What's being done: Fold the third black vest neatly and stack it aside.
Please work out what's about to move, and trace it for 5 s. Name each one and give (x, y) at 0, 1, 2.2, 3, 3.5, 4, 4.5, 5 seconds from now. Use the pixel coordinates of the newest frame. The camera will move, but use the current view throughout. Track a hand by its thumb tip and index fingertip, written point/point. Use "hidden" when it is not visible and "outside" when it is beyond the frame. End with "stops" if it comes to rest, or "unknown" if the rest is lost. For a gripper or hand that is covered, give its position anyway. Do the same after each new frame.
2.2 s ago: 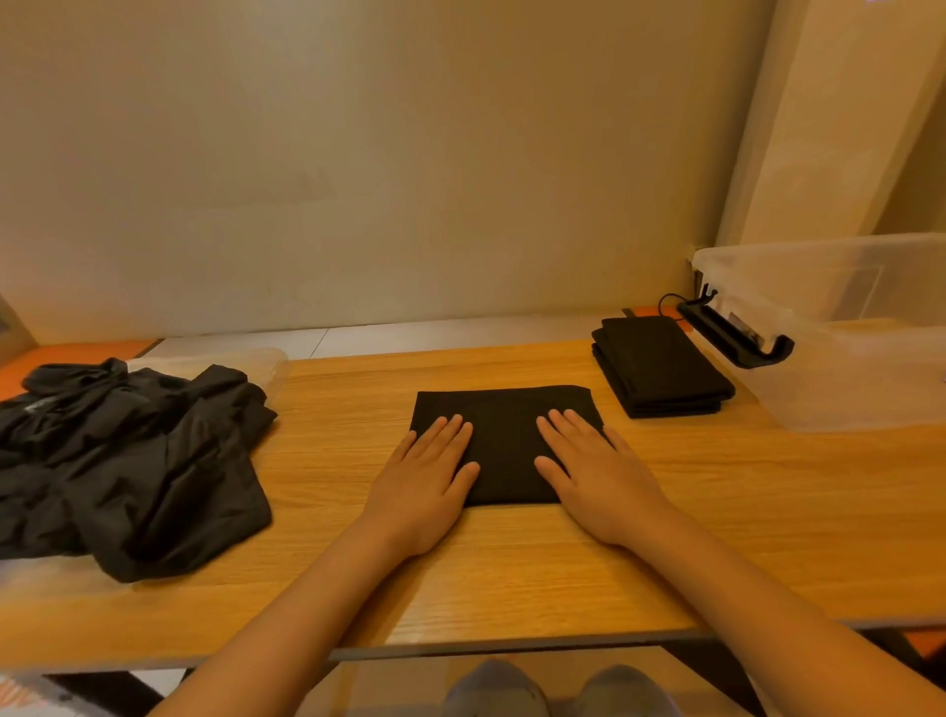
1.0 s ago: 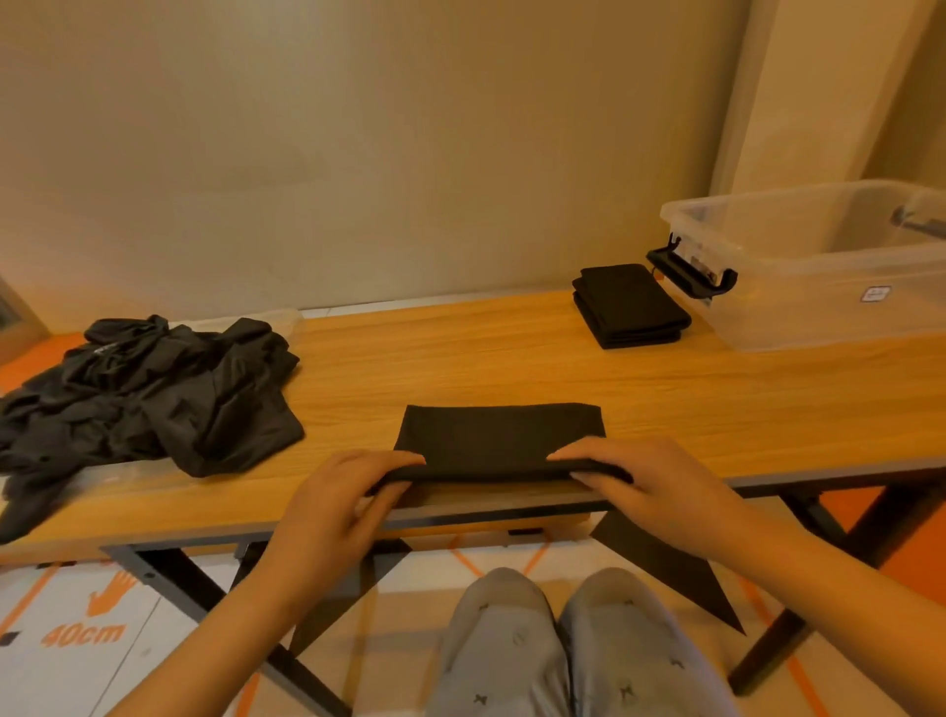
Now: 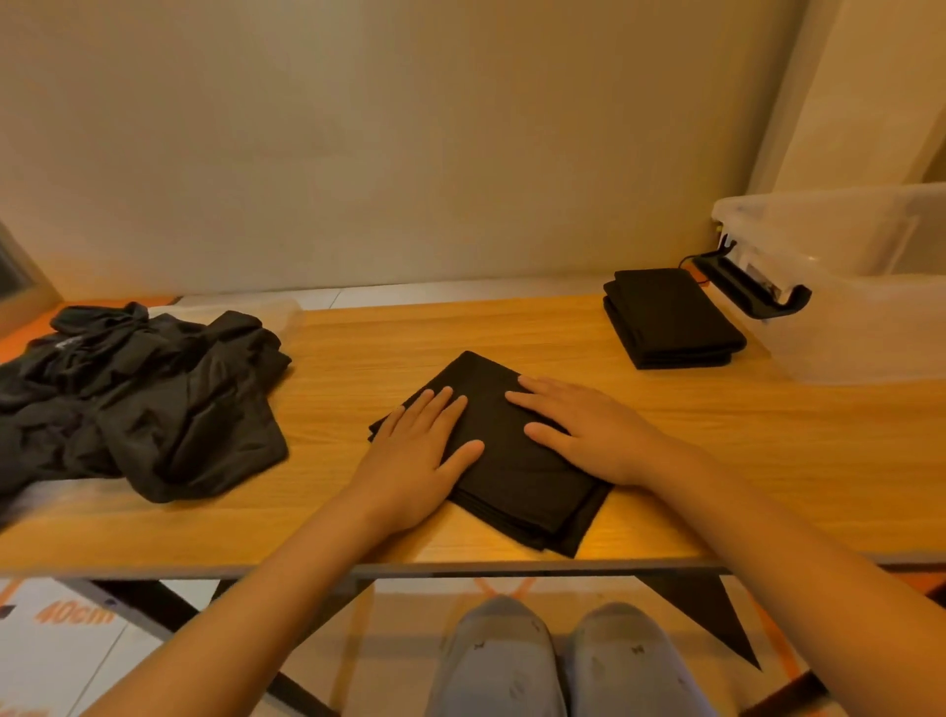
black vest: (503, 451) (487, 463) (502, 471) (490, 456) (511, 485) (509, 425) (503, 426) (513, 429)
left hand: (478, 439)/(466, 389) (449, 556)/(462, 484) (434, 415)/(459, 412) (520, 575)/(506, 449) (434, 586)/(478, 534) (447, 386)/(437, 411) (445, 376)/(433, 378) (476, 395)/(488, 379)
right hand: (520, 422)/(503, 384) (518, 525)/(496, 452) (514, 417)/(499, 416) (528, 599)/(501, 461) (592, 595)/(543, 524) (548, 375)/(554, 379) (552, 370)/(561, 354) (553, 384)/(539, 369)

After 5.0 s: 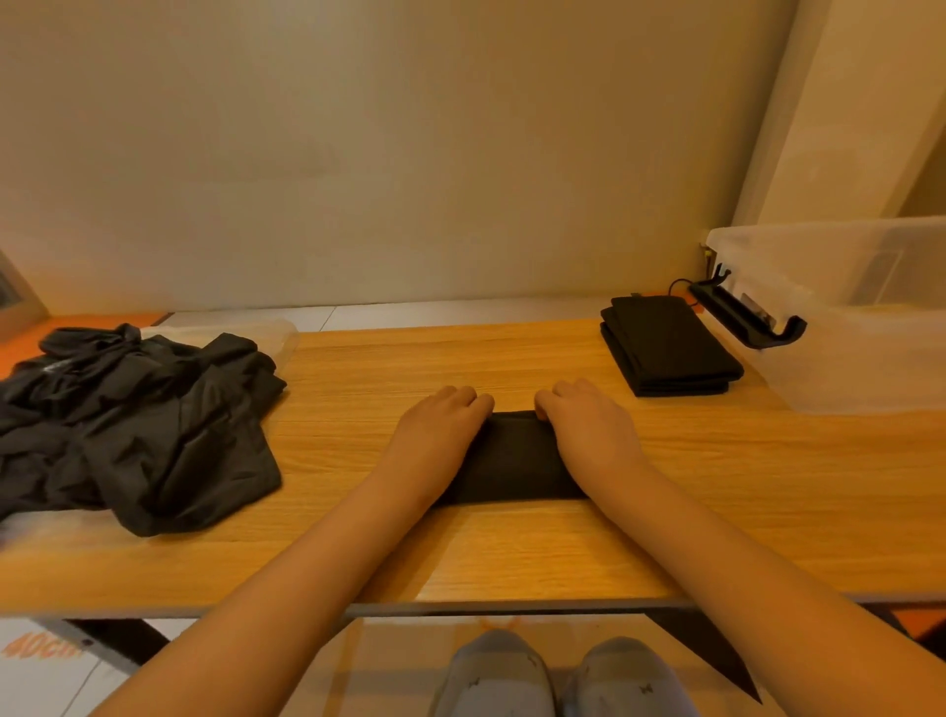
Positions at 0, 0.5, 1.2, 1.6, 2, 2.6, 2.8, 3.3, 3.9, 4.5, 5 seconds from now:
black vest: (513, 457) (511, 453) (510, 458) (494, 458) (498, 453) (539, 509) (550, 549) (556, 574) (625, 646) (657, 563) (680, 298)
left hand: (476, 423)/(487, 406) (500, 414)/(485, 406) (474, 432)/(469, 396) (485, 404)/(483, 360) (487, 435)/(481, 402) (495, 489)/(486, 452) (492, 534)/(493, 502) (543, 619)/(524, 623) (604, 616)/(638, 601) (621, 504)/(638, 498) (647, 255)/(656, 268)
right hand: (553, 412)/(538, 396) (514, 418)/(525, 407) (539, 429)/(537, 392) (499, 420)/(500, 376) (500, 447)/(494, 404) (574, 502)/(593, 446) (614, 558)/(620, 542) (595, 616)/(630, 597) (707, 695)/(675, 637) (711, 614)/(711, 559) (713, 320)/(722, 315)

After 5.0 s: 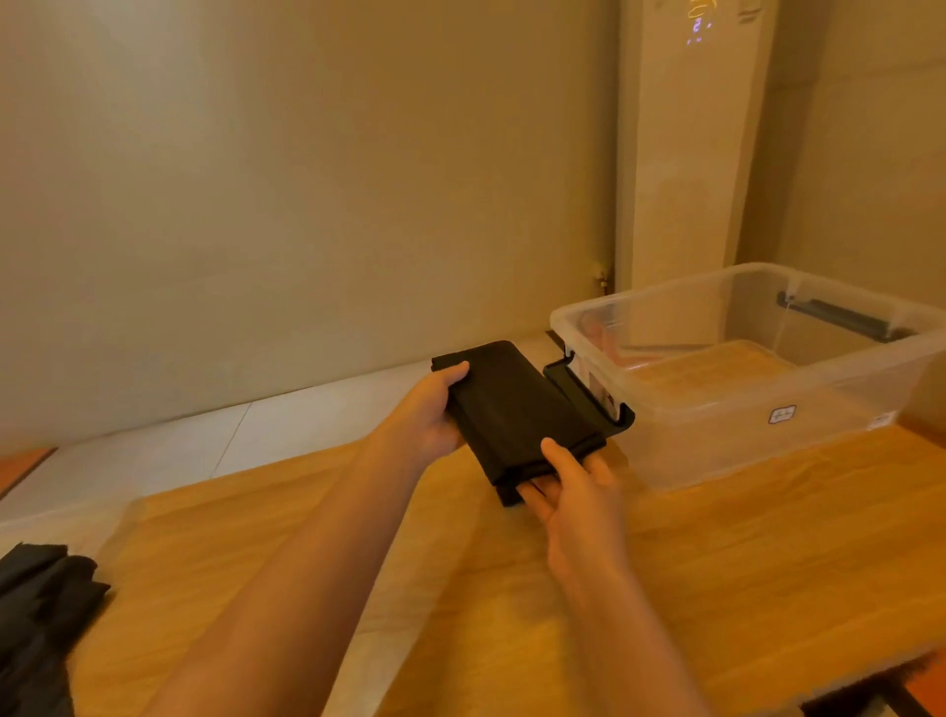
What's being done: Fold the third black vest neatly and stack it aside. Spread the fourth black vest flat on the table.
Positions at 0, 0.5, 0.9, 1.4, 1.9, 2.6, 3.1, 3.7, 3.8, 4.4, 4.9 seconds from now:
black vest: (513, 409) (533, 424) (535, 425) (538, 429) (539, 421) (534, 417) (535, 420) (557, 417) (556, 418) (567, 397) (567, 397)
stack of folded black vests: (510, 491) (510, 491) (510, 491) (510, 491) (510, 491) (510, 491) (538, 476) (560, 478) (559, 480) (575, 447) (575, 447)
left hand: (476, 369)/(490, 377) (499, 380)/(514, 390) (517, 378)/(504, 389) (531, 375)/(488, 365) (519, 374)/(531, 374) (514, 397)/(497, 361) (514, 407)/(473, 387) (540, 400)/(505, 381) (533, 398)/(505, 382) (422, 536)/(418, 459) (111, 625)/(91, 555)
right hand: (538, 437)/(554, 420) (540, 436)/(555, 424) (550, 443)/(578, 444) (561, 448)/(571, 455) (533, 438)/(531, 437) (505, 461)/(531, 431) (567, 466)/(607, 426) (562, 471)/(593, 418) (560, 473)/(590, 420) (465, 537)/(494, 463) (184, 569)/(201, 496)

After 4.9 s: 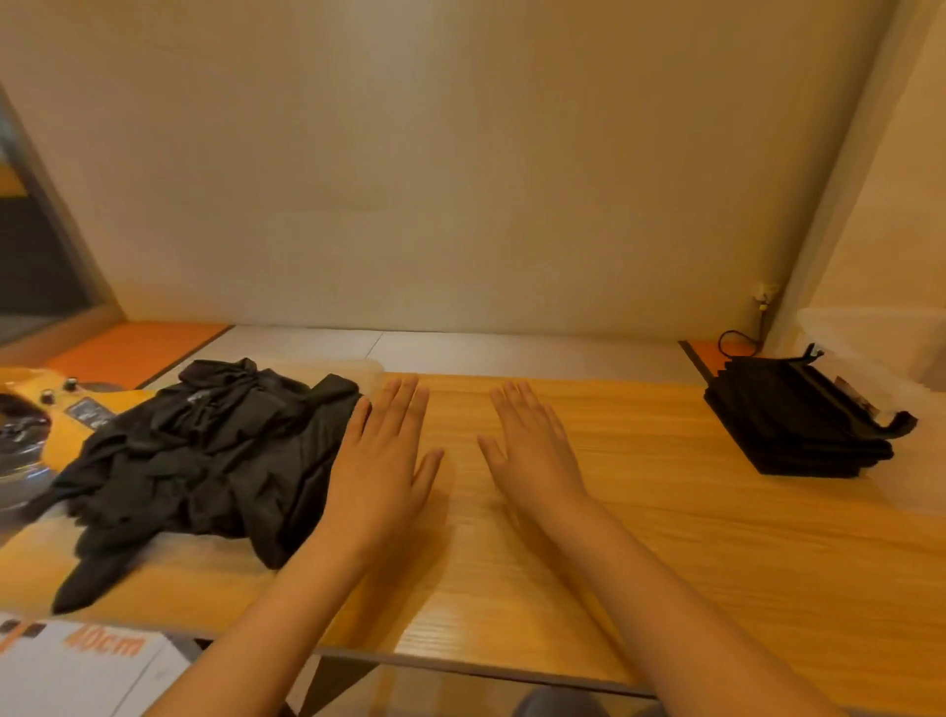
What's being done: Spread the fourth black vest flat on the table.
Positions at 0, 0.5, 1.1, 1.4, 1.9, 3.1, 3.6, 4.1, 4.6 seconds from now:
black vest: (281, 458) (306, 463) (347, 403) (433, 370) (606, 328) (523, 463) (527, 453) (583, 464) (559, 475)
left hand: (439, 446)/(417, 392) (265, 431)/(237, 388) (275, 291)/(283, 309) (377, 222)/(380, 249) (516, 84)/(526, 128) (507, 488)/(472, 408) (497, 550)/(486, 534) (541, 440)/(511, 412) (471, 506)/(471, 485)
right hand: (480, 426)/(494, 375) (287, 416)/(292, 366) (290, 293)/(304, 313) (420, 259)/(462, 281) (723, 155)/(737, 182) (527, 442)/(523, 394) (567, 528)/(570, 493) (682, 389)/(697, 427) (740, 536)/(730, 517)

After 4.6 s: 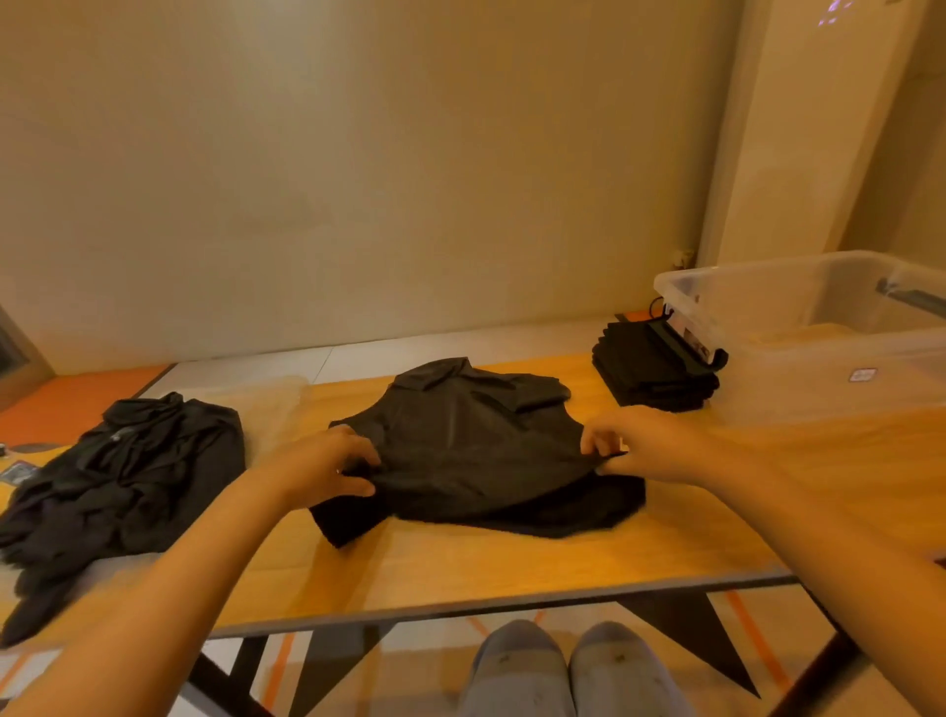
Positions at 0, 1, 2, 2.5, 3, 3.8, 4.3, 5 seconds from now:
black vest: (480, 451) (473, 463) (477, 458) (478, 463) (492, 487) (490, 502) (481, 492) (480, 324)
left hand: (376, 485)/(377, 469) (314, 485)/(338, 482) (349, 513)/(359, 499) (297, 506)/(298, 501) (305, 584)/(330, 575) (304, 655)/(316, 615) (279, 566)/(292, 540) (158, 226)/(172, 212)
right hand: (591, 468)/(581, 455) (678, 419)/(674, 416) (685, 444)/(670, 438) (712, 462)/(703, 448) (730, 523)/(710, 507) (739, 605)/(734, 552) (746, 511)/(731, 490) (767, 118)/(738, 110)

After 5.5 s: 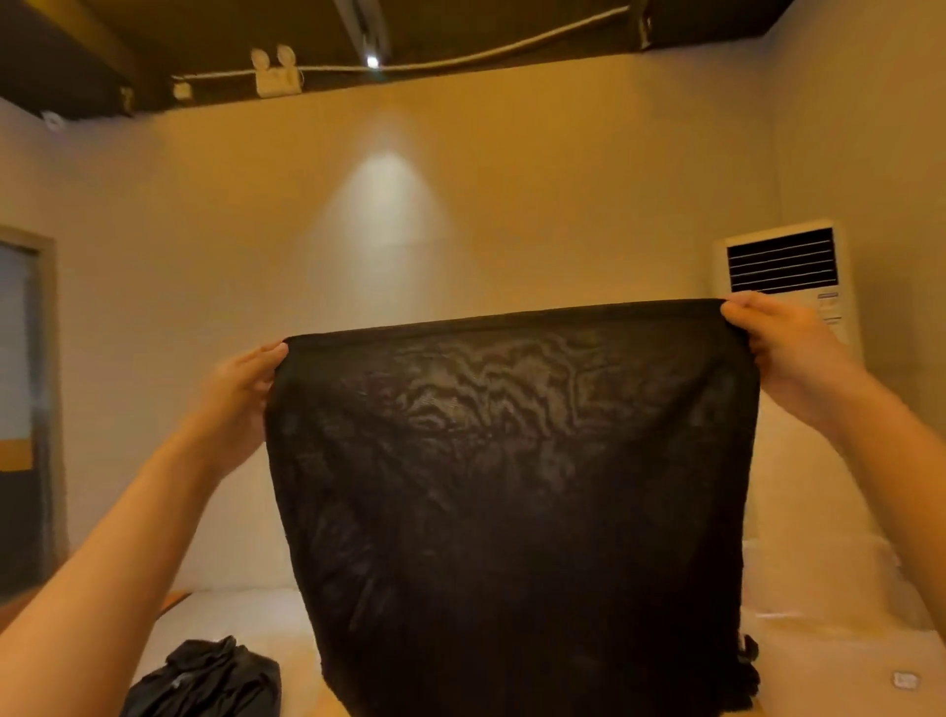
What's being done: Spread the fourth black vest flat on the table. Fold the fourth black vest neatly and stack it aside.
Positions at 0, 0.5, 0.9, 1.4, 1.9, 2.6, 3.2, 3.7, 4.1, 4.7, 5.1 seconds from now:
black vest: (517, 517) (504, 602) (478, 425) (486, 560) outside outside outside outside outside outside outside
left hand: (292, 351)/(317, 353) (361, 534)/(359, 539) (346, 349)/(348, 348) (309, 533)/(319, 531) outside outside outside (390, 611)/(390, 612) (398, 628)/(393, 609) outside outside
right hand: (716, 307)/(706, 316) (608, 483)/(608, 500) (612, 328)/(603, 332) (636, 498)/(626, 499) (715, 674)/(694, 673) outside outside (624, 591)/(619, 597) (598, 602)/(593, 581) outside outside

